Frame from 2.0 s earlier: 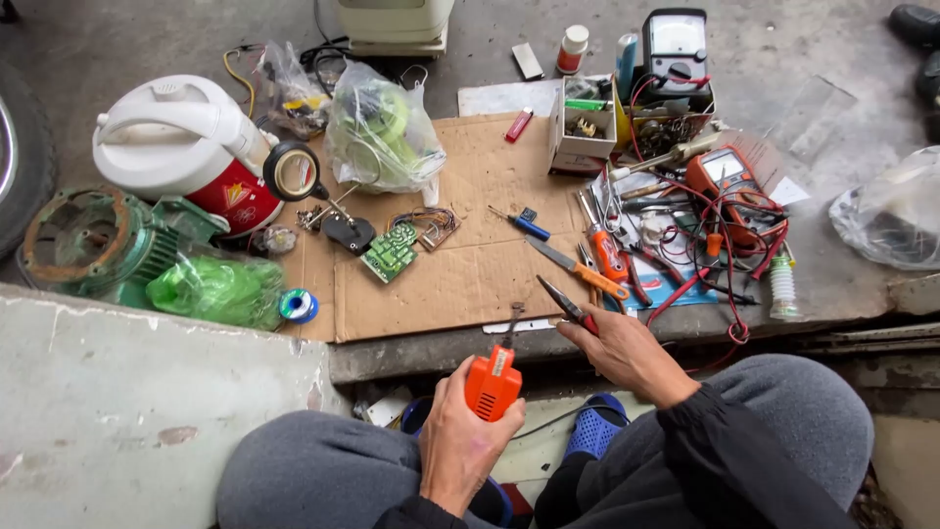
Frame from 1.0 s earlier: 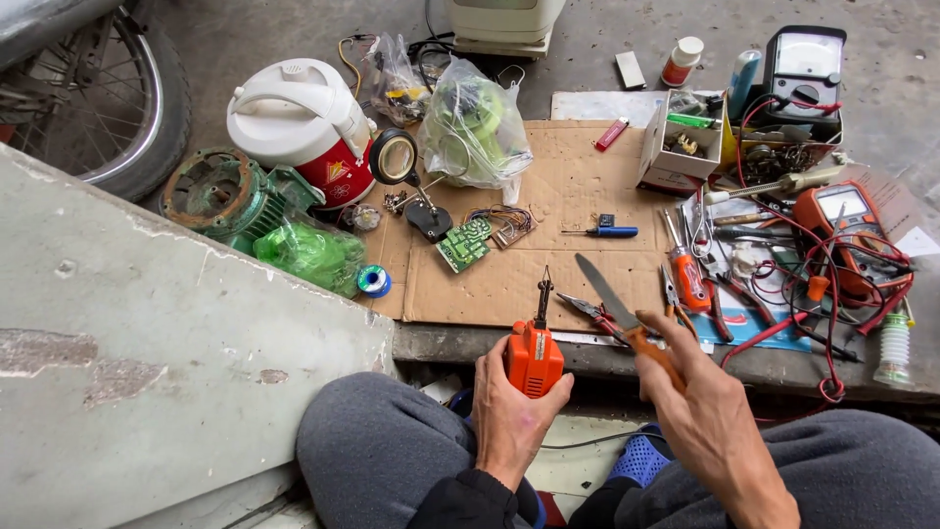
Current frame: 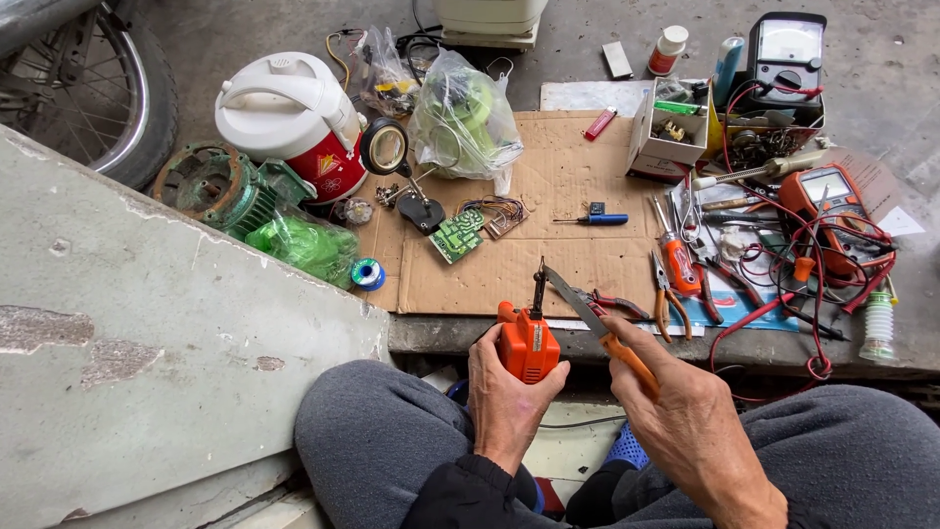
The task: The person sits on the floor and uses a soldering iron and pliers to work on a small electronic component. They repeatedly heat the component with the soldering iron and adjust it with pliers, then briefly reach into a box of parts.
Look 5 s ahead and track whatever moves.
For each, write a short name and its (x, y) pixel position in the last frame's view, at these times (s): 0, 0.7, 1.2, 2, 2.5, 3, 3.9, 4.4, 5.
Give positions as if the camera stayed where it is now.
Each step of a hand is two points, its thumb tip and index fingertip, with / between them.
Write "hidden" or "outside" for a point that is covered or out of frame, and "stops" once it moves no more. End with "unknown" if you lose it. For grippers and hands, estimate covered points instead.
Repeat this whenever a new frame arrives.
orange soldering gun: (527, 345) (529, 347) (534, 349) (534, 349) (535, 353) (536, 354) (535, 354) (533, 351) (547, 359)
orange-handled knife: (604, 334) (592, 327) (584, 310) (564, 309) (563, 309) (560, 308) (560, 305) (589, 303) (653, 303)
left hand: (566, 369)/(504, 330) (565, 371)/(505, 332) (572, 371)/(512, 335) (564, 375)/(518, 338) (566, 380)/(520, 340) (567, 380)/(524, 344) (566, 376)/(522, 345) (570, 374)/(507, 339) (576, 389)/(522, 339)
right hand: (622, 374)/(606, 316) (604, 353)/(604, 378) (604, 338)/(616, 357) (577, 349)/(582, 347) (575, 349)/(579, 345) (566, 349)/(576, 336) (565, 346)/(575, 316) (599, 328)/(609, 291) (677, 322)/(694, 313)

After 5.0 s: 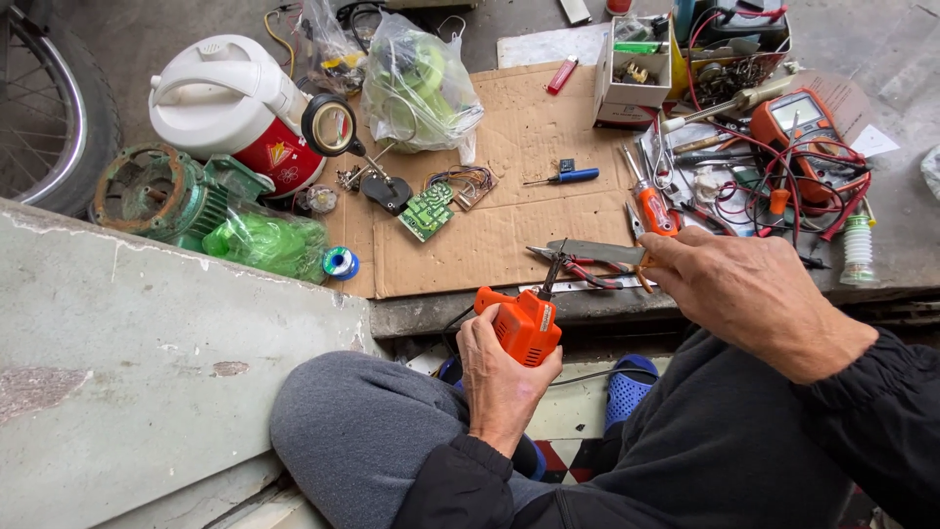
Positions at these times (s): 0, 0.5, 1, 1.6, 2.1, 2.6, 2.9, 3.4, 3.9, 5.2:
orange-handled knife: (624, 256) (632, 238) (642, 235) (637, 237) (635, 235) (638, 241) (636, 240) (633, 241) (644, 228) (697, 178)
left hand: (559, 352)/(499, 310) (555, 345)/(499, 297) (559, 340)/(505, 289) (560, 338)/(507, 291) (562, 337)/(508, 289) (563, 339)/(507, 294) (564, 339)/(507, 293) (565, 341)/(512, 294) (550, 326)/(504, 300) (549, 330)/(512, 313)
right hand: (650, 271)/(666, 261) (638, 249)/(665, 244) (644, 250)/(660, 231) (641, 251)/(675, 258) (641, 249)/(682, 253) (636, 256)/(672, 259) (638, 255)/(668, 258) (624, 254)/(676, 257) (633, 243)/(684, 255) (622, 221)/(640, 209)

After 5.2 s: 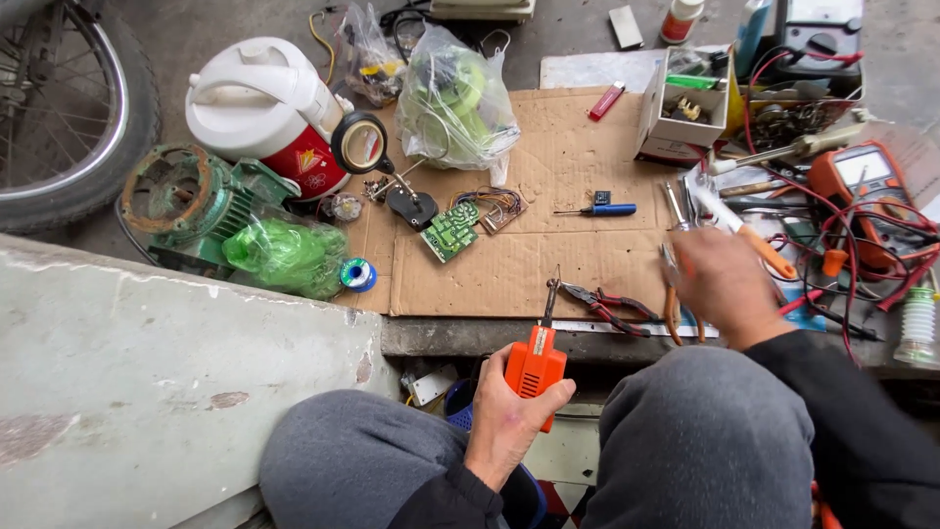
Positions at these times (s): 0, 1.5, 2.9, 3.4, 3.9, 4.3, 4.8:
orange soldering gun: (535, 367) (564, 422) stops
red-handled needle-nose pliers: (608, 306) (647, 350) (659, 356) (662, 349) (654, 358) stops
left hand: (569, 384)/(531, 354) (597, 451)/(558, 403) stops
right hand: (658, 263)/(679, 254) (644, 372)/(631, 352) (648, 379)/(645, 359) (654, 372)/(654, 357) (645, 379)/(646, 376) (645, 379)/(642, 360) (644, 378)/(640, 362)

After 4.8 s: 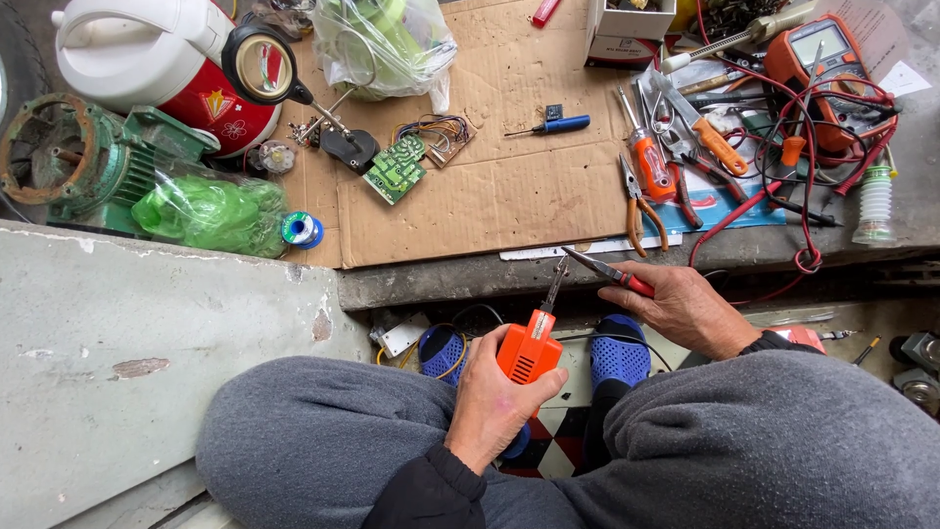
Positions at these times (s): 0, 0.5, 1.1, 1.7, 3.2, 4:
orange soldering gun: (529, 350) (530, 358) (529, 354) (519, 344) (696, 186) (701, 292)
red-handled needle-nose pliers: (617, 275) (627, 282) (619, 279) (619, 273) (600, 231) (600, 231)
left hand: (561, 375)/(519, 332) (560, 385)/(522, 338) (561, 377)/(520, 335) (555, 364)/(518, 333) (521, 182)/(543, 172) (508, 201)/(543, 180)
right hand: (606, 296)/(602, 281) (612, 308)/(612, 302) (607, 299)/(608, 297) (609, 291)/(625, 308) (631, 221)/(629, 203) (611, 314)/(639, 270)

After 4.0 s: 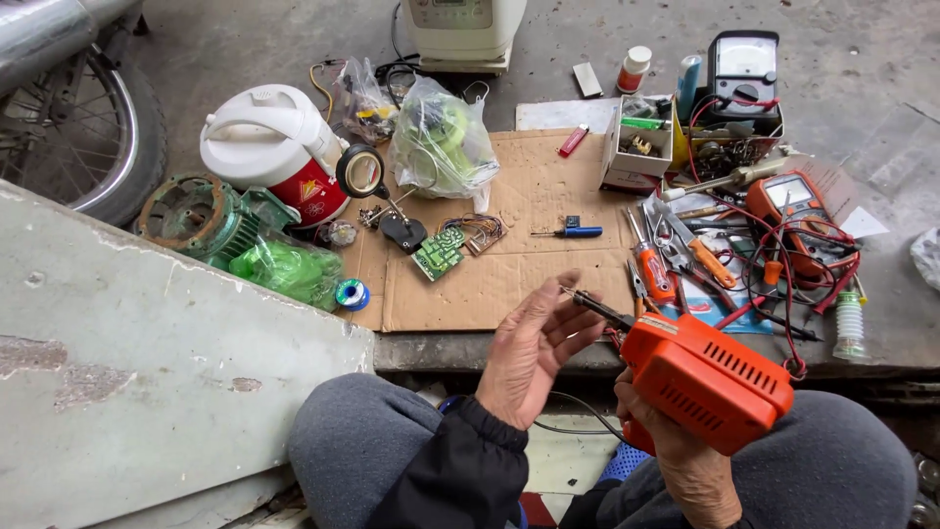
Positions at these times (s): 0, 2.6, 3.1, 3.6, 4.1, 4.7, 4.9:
orange soldering gun: (696, 379) hidden hidden hidden (614, 380) (511, 365) (509, 370)
red-handled needle-nose pliers: (615, 338) (615, 338) (615, 338) (615, 338) (615, 338) (615, 338) (604, 319)
left hand: (549, 289)/(574, 277) (566, 286)/(566, 282) (602, 244)/(606, 245) (627, 324)/(637, 322) (673, 452)/(584, 340) (534, 384)/(502, 357) (532, 392)/(493, 350)

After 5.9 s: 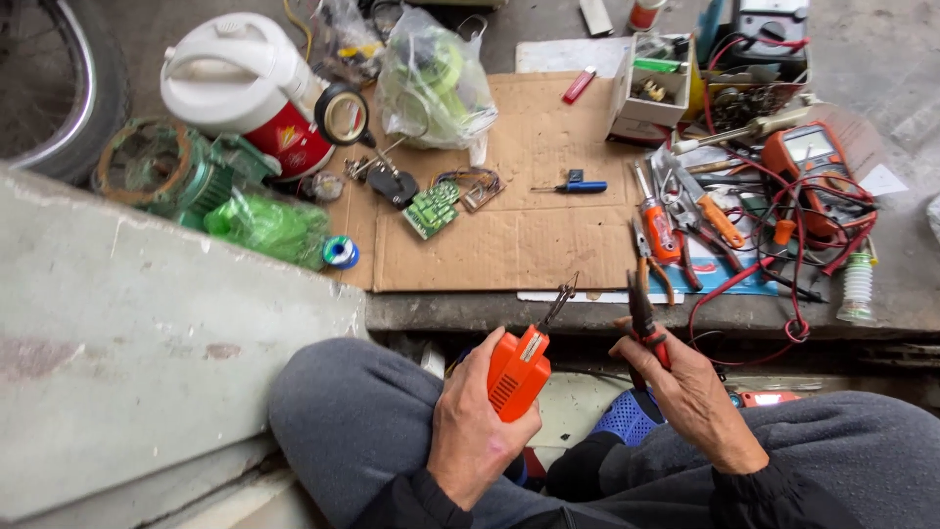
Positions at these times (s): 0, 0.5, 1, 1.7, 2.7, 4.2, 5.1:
orange soldering gun: (517, 370) (515, 370) (519, 386) (518, 398) (520, 398) (534, 406) (548, 410)
red-handled needle-nose pliers: (646, 326) (619, 334) (636, 341) (638, 345) (635, 334) (624, 334) (626, 334)
left hand: (532, 406)/(499, 332) (532, 404)/(499, 333) (538, 423)/(511, 344) (536, 447)/(517, 357) (538, 447)/(517, 358) (549, 437)/(536, 362) (560, 444)/(547, 368)
right hand: (626, 344)/(609, 340) (605, 354)/(605, 360) (619, 362)/(605, 345) (626, 369)/(617, 329) (621, 352)/(615, 311) (611, 346)/(610, 297) (614, 342)/(612, 332)

